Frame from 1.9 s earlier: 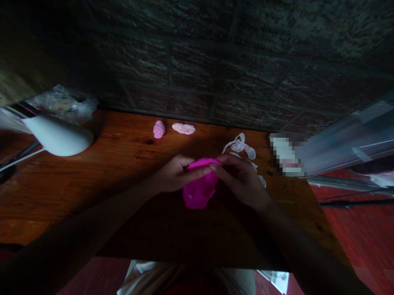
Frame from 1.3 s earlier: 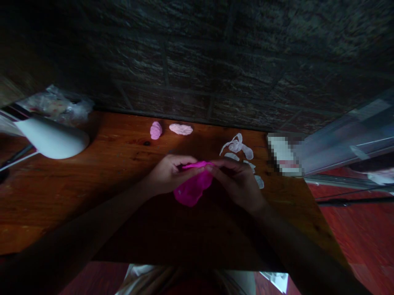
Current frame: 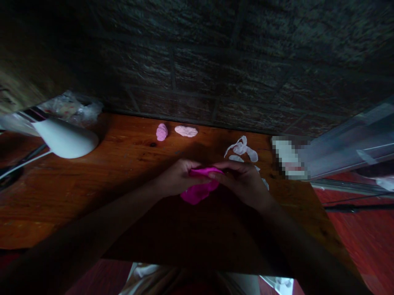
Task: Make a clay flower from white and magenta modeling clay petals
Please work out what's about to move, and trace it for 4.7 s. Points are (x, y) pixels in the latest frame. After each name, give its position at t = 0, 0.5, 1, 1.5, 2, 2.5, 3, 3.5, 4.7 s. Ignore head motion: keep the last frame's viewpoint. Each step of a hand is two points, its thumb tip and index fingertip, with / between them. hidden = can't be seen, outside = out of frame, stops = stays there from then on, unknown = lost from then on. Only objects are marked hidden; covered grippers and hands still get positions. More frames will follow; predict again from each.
large magenta clay slab: (201, 186) (200, 179) (195, 167) (178, 154) (167, 154) stops
small magenta clay ball: hidden hidden hidden (218, 169) (211, 166) (208, 169) (230, 156) (204, 174) (207, 182)
left hand: (213, 181)/(210, 180) (212, 169)/(207, 173) (201, 163)/(196, 166) (186, 150)/(184, 142) (211, 178)/(215, 163) (212, 166)/(207, 166) (246, 162)/(235, 155) (203, 179)/(201, 180) (196, 179)/(201, 186)
right hand: (209, 176)/(207, 169) (209, 175)/(207, 169) (227, 164)/(223, 160) (218, 167)/(215, 162) (214, 169)/(215, 163) (204, 177)/(205, 169) (228, 158)/(224, 155) (204, 182)/(197, 174) (209, 181)/(207, 184)

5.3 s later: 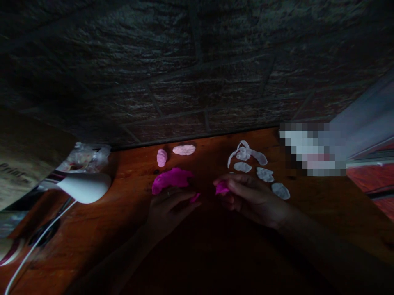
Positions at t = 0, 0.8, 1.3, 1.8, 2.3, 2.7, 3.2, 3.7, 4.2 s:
small magenta clay ball: (222, 188) (210, 198) (205, 202) (207, 205) (209, 204) (211, 203) (207, 203) (211, 200) (208, 191)
right hand: (225, 183)/(215, 184) (210, 204)/(202, 195) (205, 215)/(205, 207) (206, 216)/(205, 208) (208, 213)/(206, 206) (210, 214)/(209, 206) (207, 213)/(204, 199) (206, 210)/(203, 200) (208, 196)/(202, 185)

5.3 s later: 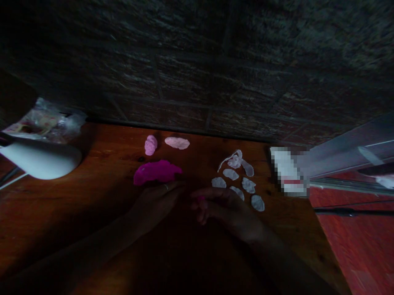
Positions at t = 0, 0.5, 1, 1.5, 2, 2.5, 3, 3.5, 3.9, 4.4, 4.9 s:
small magenta clay ball: (201, 199) (194, 216) (201, 202) (195, 187) (179, 189) (191, 203) (190, 207) (194, 207) (195, 206) (193, 207) (194, 210)
left hand: (174, 191)/(188, 187) (179, 193)/(187, 185) (198, 205)/(206, 197) (201, 196)/(199, 187) (182, 181)/(181, 195) (194, 202)/(199, 189) (196, 201)/(197, 204) (195, 205)/(201, 207) (197, 204)/(200, 202) (197, 207)/(207, 203) (198, 207)/(197, 201)
right hand: (200, 205)/(192, 198) (185, 226)/(190, 219) (198, 204)/(188, 200) (208, 187)/(199, 189) (205, 193)/(199, 192) (203, 202)/(200, 189) (190, 214)/(187, 206) (199, 211)/(185, 208) (194, 210)/(188, 200) (193, 209)/(185, 201) (191, 213)/(189, 204)

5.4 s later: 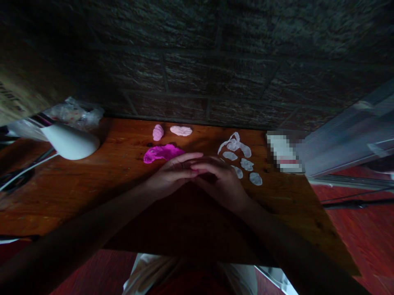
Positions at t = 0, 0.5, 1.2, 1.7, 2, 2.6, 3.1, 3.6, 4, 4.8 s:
left hand: (198, 174)/(202, 154) (201, 175)/(200, 170) (201, 168)/(204, 179) (197, 166)/(204, 168) (201, 175)/(205, 172) (199, 170)/(204, 169) (197, 164)/(202, 168) (200, 172)/(201, 168) (201, 173)/(201, 164) (203, 179)/(204, 169)
right hand: (194, 177)/(189, 170) (196, 176)/(188, 168) (193, 178)/(191, 165) (195, 174)/(193, 165) (195, 177)/(192, 168) (195, 175)/(194, 170) (196, 174)/(195, 169) (194, 176)/(192, 171) (197, 176)/(191, 170) (195, 179)/(196, 179)

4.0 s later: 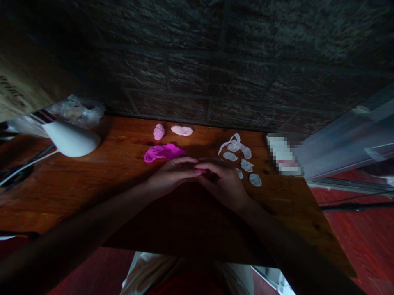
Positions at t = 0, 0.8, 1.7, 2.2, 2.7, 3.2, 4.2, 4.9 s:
large magenta clay slab: (164, 152) (164, 152) (164, 152) (164, 152) (164, 152) (164, 152) (172, 151) (167, 178)
small magenta clay ball: (203, 172) (201, 176) (202, 172) (208, 166) (215, 158) (198, 177) (192, 172) (195, 173)
left hand: (201, 174)/(201, 164) (203, 179)/(205, 170) (200, 167)/(203, 167) (192, 153)/(193, 159) (168, 137)/(169, 145) (180, 162)/(187, 160) (173, 156)/(177, 155) (184, 171)/(188, 165)
right hand: (198, 176)/(192, 170) (195, 180)/(196, 179) (194, 176)/(198, 173) (207, 158)/(204, 154) (215, 157)/(208, 155) (197, 181)/(195, 178) (189, 172)/(185, 172) (185, 178)/(185, 174)

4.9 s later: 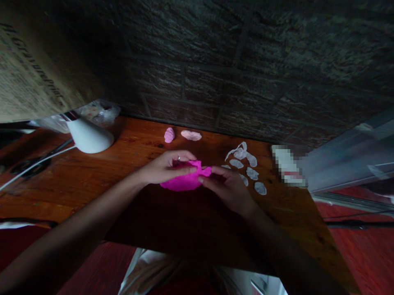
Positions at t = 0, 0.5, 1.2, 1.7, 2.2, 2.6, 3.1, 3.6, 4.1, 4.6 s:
large magenta clay slab: (182, 178) (172, 160) (178, 158) stops
small magenta clay piece: (206, 171) (249, 152) (203, 172) (201, 175) (203, 173) (203, 179) (198, 179) (192, 172) (187, 166) (179, 154)
left hand: (196, 173)/(199, 168) (185, 159)/(185, 157) (201, 173)/(209, 160) (202, 182)/(215, 169) (205, 181)/(220, 168) (207, 182)/(222, 181) (200, 184)/(209, 178) (194, 151)/(185, 167) (197, 157)/(186, 173) (186, 156)/(186, 154)
right hand: (198, 180)/(197, 176) (236, 152)/(239, 149) (208, 172)/(206, 164) (205, 172)/(201, 182) (205, 176)/(201, 186) (198, 185)/(199, 188) (204, 174)/(192, 190) (224, 158)/(217, 165) (210, 170)/(206, 175) (187, 152)/(183, 146)

